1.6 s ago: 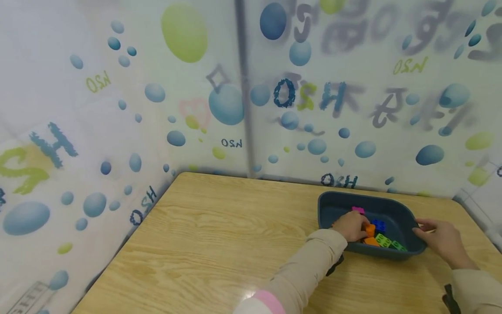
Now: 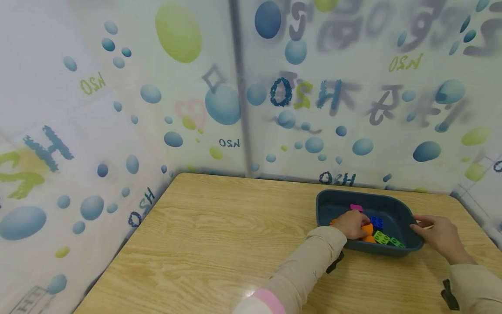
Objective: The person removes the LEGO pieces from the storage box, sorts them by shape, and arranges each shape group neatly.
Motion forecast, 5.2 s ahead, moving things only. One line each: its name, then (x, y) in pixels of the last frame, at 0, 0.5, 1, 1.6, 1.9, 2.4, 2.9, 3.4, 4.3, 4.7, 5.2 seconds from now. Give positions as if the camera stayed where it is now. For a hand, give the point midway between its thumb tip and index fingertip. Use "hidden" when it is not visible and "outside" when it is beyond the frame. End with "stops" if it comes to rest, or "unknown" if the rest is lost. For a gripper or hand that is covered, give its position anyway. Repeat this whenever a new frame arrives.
orange curved LEGO brick: (368, 229) (367, 230) (366, 229) (370, 230) (379, 238) (392, 268) (391, 288) (390, 287) (390, 289) (389, 287) (383, 281)
left hand: (366, 229) (365, 229) (365, 227) (371, 230) (380, 239) (395, 271) (392, 288) (389, 286) (392, 294) (391, 292) (384, 284)

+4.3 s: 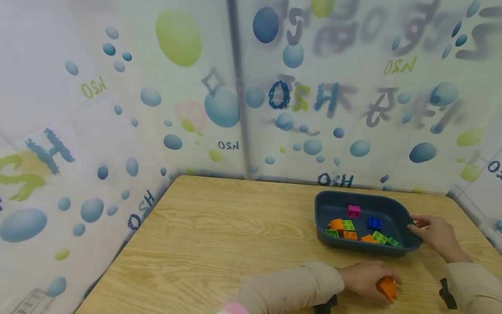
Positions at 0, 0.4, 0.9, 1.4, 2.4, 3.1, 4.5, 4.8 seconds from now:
orange curved LEGO brick: (388, 289) (387, 287) (382, 281) (379, 281) (389, 281) (408, 277) stops
left hand: (391, 293) (389, 291) (382, 284) (378, 282) (386, 282) (406, 277) stops

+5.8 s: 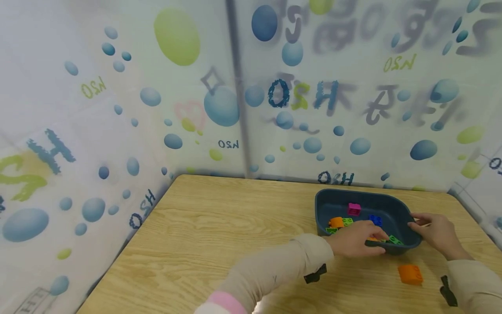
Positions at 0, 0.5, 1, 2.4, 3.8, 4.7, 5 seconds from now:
orange curved LEGO brick: (372, 238) (372, 238) (372, 238) (360, 227) (362, 222) (379, 262) (375, 274)
left hand: (382, 247) (366, 230) (367, 233) (360, 230) (362, 227) (378, 268) (377, 274)

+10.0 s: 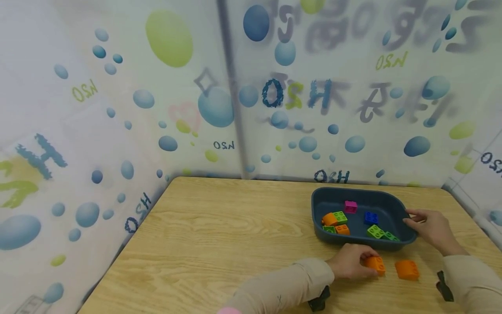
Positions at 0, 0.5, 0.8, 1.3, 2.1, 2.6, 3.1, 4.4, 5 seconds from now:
orange curved LEGO brick: (342, 229) (342, 229) (342, 229) (342, 229) (342, 229) (342, 229) (345, 229) (350, 228) (349, 221)
left hand: (375, 266) (377, 267) (377, 266) (367, 265) (342, 224) (345, 228) (344, 228) (347, 229) (347, 222)

